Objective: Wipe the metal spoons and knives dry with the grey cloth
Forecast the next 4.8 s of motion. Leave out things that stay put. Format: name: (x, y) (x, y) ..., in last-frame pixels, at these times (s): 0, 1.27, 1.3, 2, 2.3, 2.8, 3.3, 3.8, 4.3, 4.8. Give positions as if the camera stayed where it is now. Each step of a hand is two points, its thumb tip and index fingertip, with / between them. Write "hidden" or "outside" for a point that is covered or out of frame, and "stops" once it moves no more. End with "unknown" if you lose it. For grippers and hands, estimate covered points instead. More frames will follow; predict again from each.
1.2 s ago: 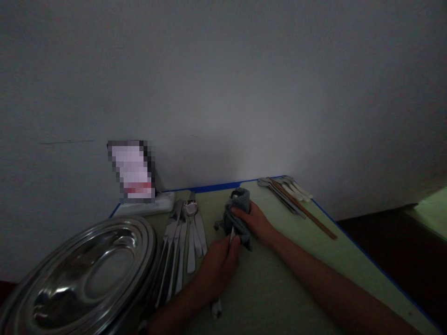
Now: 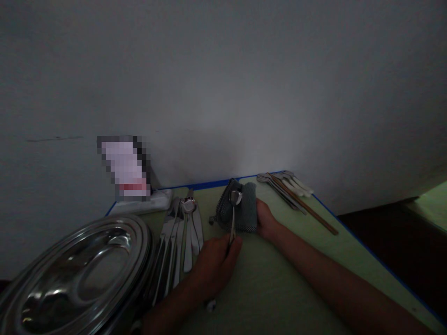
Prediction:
grey cloth: (242, 207) (240, 208) (240, 208) (235, 208) (238, 208) (241, 213) (240, 206) (206, 170) (207, 186) (209, 175)
metal soup spoon: (233, 220) (232, 229) (232, 229) (231, 228) (231, 229) (233, 226) (232, 226) (214, 201) (170, 190) (172, 184)
left hand: (241, 238)/(237, 258) (239, 236)/(236, 258) (239, 235)/(235, 257) (237, 235)/(234, 260) (238, 234)/(235, 258) (232, 233)/(237, 254) (234, 231)/(238, 251) (223, 203)/(232, 218) (136, 212)/(141, 223) (132, 216)/(140, 230)
right hand: (242, 195)/(237, 199) (244, 191)/(238, 196) (246, 190)/(239, 195) (235, 200)/(235, 195) (239, 193)/(237, 197) (243, 205)/(241, 200) (241, 190)/(239, 196) (200, 156)/(198, 156) (201, 175)/(202, 170) (193, 157)/(197, 158)

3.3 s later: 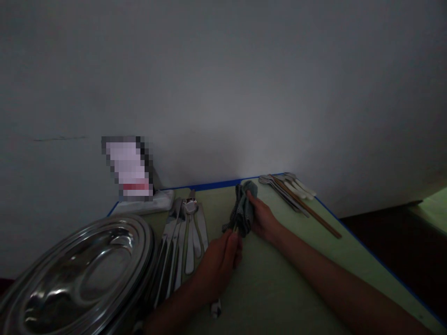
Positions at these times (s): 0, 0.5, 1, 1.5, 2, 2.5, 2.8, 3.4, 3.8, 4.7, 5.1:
grey cloth: (243, 207) (210, 171) (212, 187) (215, 176) (197, 175) (214, 235) (232, 219) (250, 224) (223, 234) (213, 220) (212, 213)
metal soup spoon: (235, 227) (217, 202) (174, 191) (177, 185) (201, 163) (170, 199) (186, 202) (195, 205) (180, 206) hidden hidden
left hand: (237, 233)/(241, 253) (227, 204)/(236, 219) (141, 212)/(146, 224) (138, 216)/(145, 230) (169, 209)/(171, 226) (172, 196)/(185, 189) (147, 193)/(156, 202) (151, 191)/(155, 201) (167, 197)/(170, 208) (179, 174)/(183, 178) (182, 171)/(186, 173)
right hand: (244, 192)/(241, 198) (204, 157)/(202, 157) (205, 176)/(206, 171) (199, 158)/(203, 159) (203, 149)/(191, 157) (189, 228)/(186, 230) (209, 214)/(210, 216) (219, 209)/(230, 214) (194, 209)/(208, 214) (185, 192)/(202, 203) (186, 189)/(197, 201)

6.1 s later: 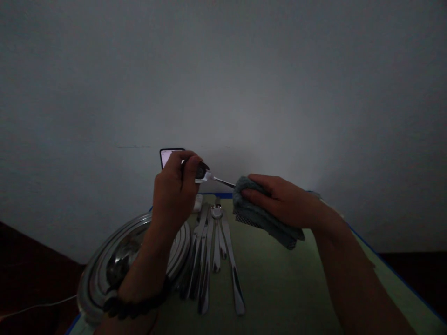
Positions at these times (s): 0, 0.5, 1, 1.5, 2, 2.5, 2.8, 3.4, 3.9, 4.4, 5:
grey cloth: (264, 214) (257, 218) (260, 221) (266, 221) (275, 216) (272, 217) (268, 209) (259, 175) (252, 200) (261, 198) (251, 184)
metal soup spoon: (218, 181) (232, 181) (215, 183) (230, 192) (222, 183) (217, 179) (187, 160) (241, 181) (234, 196) (237, 192) (235, 188)
left hand: (199, 159)/(200, 163) (238, 179)/(238, 181) (198, 159)/(200, 167) (236, 196)/(236, 188) (219, 187)/(217, 175) (223, 179)/(223, 182) (185, 153)/(198, 162) (226, 185)/(221, 205) (230, 193)/(227, 211) (229, 203)/(227, 218) (231, 198)/(226, 214)
right hand: (242, 193)/(248, 203) (239, 194)/(244, 202) (238, 199)/(241, 208) (244, 202)/(244, 207) (253, 198)/(252, 206) (249, 198)/(247, 205) (254, 190)/(253, 197) (270, 156)/(256, 151) (248, 180)/(235, 185) (256, 181)/(253, 185) (249, 170)/(248, 164)

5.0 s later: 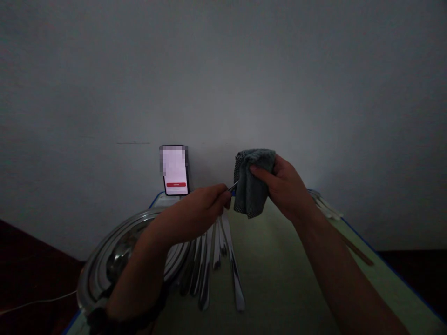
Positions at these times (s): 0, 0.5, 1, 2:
grey cloth: (252, 181) (276, 216) (259, 184) (253, 176)
metal soup spoon: (236, 185) (243, 203) (238, 184) hidden
left hand: (232, 195)/(227, 211) (230, 208)/(226, 221) (225, 190)/(221, 206) (240, 187)/(241, 200)
right hand: (251, 167)/(249, 161) (263, 204)/(255, 205) (247, 174)/(245, 172) (259, 156)/(251, 158)

